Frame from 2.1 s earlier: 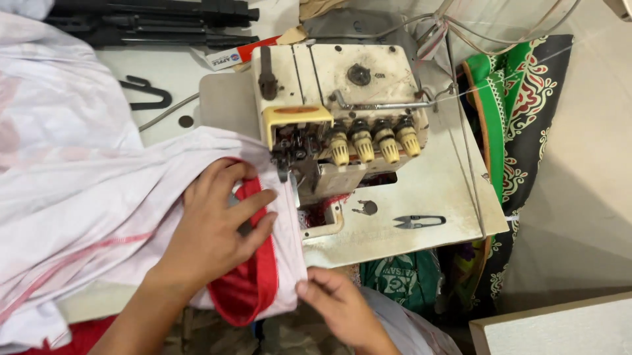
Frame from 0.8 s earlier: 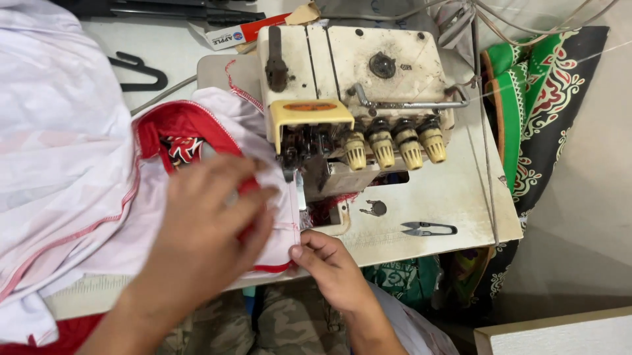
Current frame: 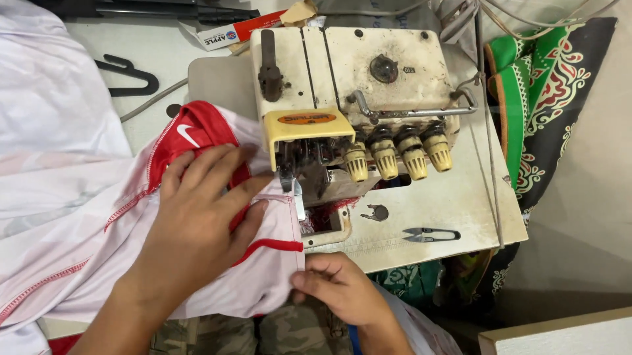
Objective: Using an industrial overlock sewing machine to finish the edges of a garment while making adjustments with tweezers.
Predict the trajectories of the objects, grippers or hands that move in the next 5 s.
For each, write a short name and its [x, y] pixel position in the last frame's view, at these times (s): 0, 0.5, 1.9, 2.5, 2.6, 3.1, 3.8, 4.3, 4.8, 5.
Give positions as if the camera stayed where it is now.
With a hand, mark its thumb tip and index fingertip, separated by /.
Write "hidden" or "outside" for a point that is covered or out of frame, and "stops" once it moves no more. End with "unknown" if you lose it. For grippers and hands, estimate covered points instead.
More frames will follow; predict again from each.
white jersey with red trim: [138, 227] [138, 226] [185, 248] [121, 234] [130, 236] [136, 231] [126, 224] [132, 240] [135, 231] [124, 229]
left hand: [263, 207]/[265, 188] [274, 215]/[275, 193] [91, 206]/[100, 166] [257, 228]/[261, 200] [280, 229]/[285, 199] [282, 225]/[293, 199] [262, 204]/[268, 183] [262, 231]/[272, 213] [251, 211]/[271, 187] [247, 192]/[263, 172]
right hand: [293, 283]/[301, 297] [298, 299]/[291, 304] [297, 315]/[295, 327] [291, 287]/[299, 303] [291, 300]/[293, 308] [291, 319]/[283, 320] [301, 304]/[294, 302] [299, 290]/[307, 304] [300, 299]/[298, 304] [296, 282]/[298, 289]

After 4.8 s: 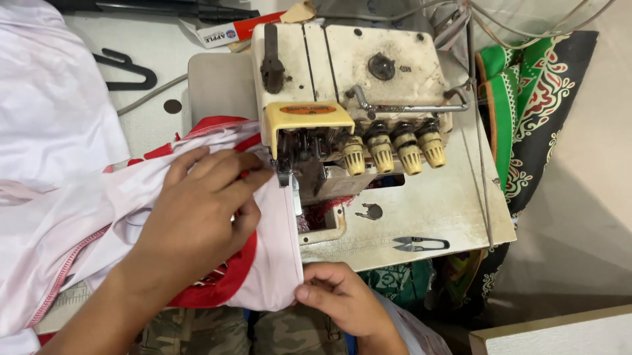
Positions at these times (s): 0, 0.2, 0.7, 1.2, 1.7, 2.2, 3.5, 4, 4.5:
white jersey with red trim: [133, 217] [122, 215] [147, 210] [159, 221] [181, 209] [144, 229] [136, 220] [108, 229] [61, 267]
left hand: [249, 199]/[270, 176] [246, 181]/[262, 162] [224, 278]/[210, 248] [170, 270]/[175, 246] [158, 206]/[154, 186] [281, 231]/[284, 218] [277, 218]/[276, 207] [268, 198]/[271, 187] [225, 193]/[220, 155]
right hand: [296, 290]/[294, 295] [293, 272]/[294, 280] [285, 260]/[283, 262] [293, 278]/[287, 274] [285, 232]/[280, 243] [339, 234]/[327, 232] [295, 212]/[292, 199] [415, 232]/[415, 208] [434, 246]/[425, 244]

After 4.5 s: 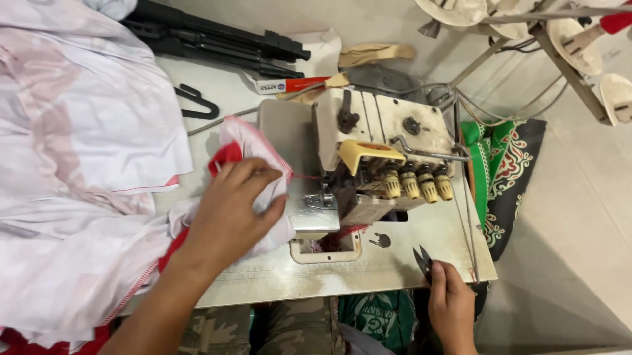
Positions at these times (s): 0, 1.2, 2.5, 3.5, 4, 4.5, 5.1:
white jersey with red trim: [148, 247] [153, 253] outside outside outside outside [171, 238]
black thread snips: [426, 264] [411, 250] [418, 246] stops
left hand: [286, 201]/[281, 171] [282, 238]/[268, 202] unknown
right hand: [436, 267]/[427, 267] [399, 248]/[403, 232] outside [384, 343]/[397, 305] [411, 321]/[400, 321] outside outside/[319, 328]

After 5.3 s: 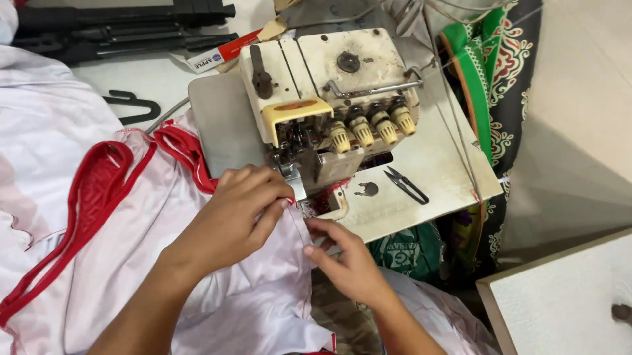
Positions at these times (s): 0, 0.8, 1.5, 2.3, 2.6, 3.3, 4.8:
white jersey with red trim: [168, 247] [156, 219] [161, 206] [161, 211] [163, 216] [175, 235] [168, 232]
left hand: [285, 203]/[292, 200] [278, 193]/[282, 181] [275, 174]/[271, 160] [274, 169]/[273, 166] [274, 170]/[271, 167] [273, 169]/[267, 170] [183, 122]/[183, 80]
right hand: [307, 249]/[305, 225] [294, 227]/[291, 197] [301, 207]/[295, 175] [301, 208]/[296, 171] [304, 212]/[306, 196] [308, 250]/[317, 260] [388, 195]/[400, 174]

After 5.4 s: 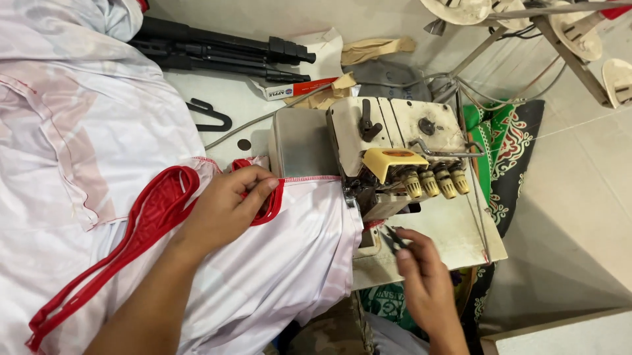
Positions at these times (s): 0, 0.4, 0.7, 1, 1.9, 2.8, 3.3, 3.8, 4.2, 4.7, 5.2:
white jersey with red trim: [227, 261] [224, 268] [223, 267] [227, 265] [227, 265] [213, 203] [214, 201] [220, 192] [209, 186] [191, 179] [172, 184]
black thread snips: [395, 242] [310, 199] [296, 190] [307, 190] [428, 246] stops
left hand: [272, 181]/[274, 191] [254, 171]/[260, 187] [253, 171]/[258, 190] [247, 164]/[256, 184] [107, 327]/[118, 281] [338, 213]/[336, 188] [322, 141]/[317, 118] [337, 198]/[337, 177] [334, 182]/[328, 151] [322, 139]/[323, 119] [300, 116]/[297, 105]
right hand: [402, 253]/[397, 232] [303, 209]/[305, 188] [289, 197]/[293, 179] [304, 201]/[305, 183] [347, 270]/[347, 269] [348, 280]/[349, 286] [345, 255]/[344, 256] [347, 274]/[346, 273] [343, 256]/[343, 260] [342, 222]/[355, 249] [424, 250]/[426, 238]

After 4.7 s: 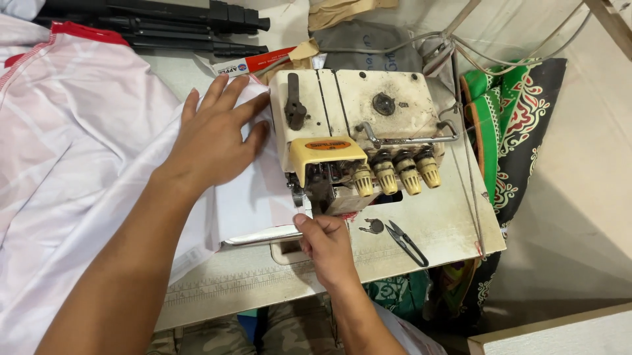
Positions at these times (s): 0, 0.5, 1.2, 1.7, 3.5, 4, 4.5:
white jersey with red trim: [114, 177] [100, 182] [66, 186] [52, 207] outside outside outside
black thread snips: [406, 244] [406, 244] [310, 222] [280, 202] [424, 232] stops
left hand: [262, 123]/[269, 97] [236, 96]/[239, 82] [91, 201]/[87, 205] [105, 257]/[107, 264] unknown
right hand: [298, 218]/[313, 248] [397, 246]/[404, 231] [305, 247]/[315, 213] [276, 223]/[281, 206] outside unknown

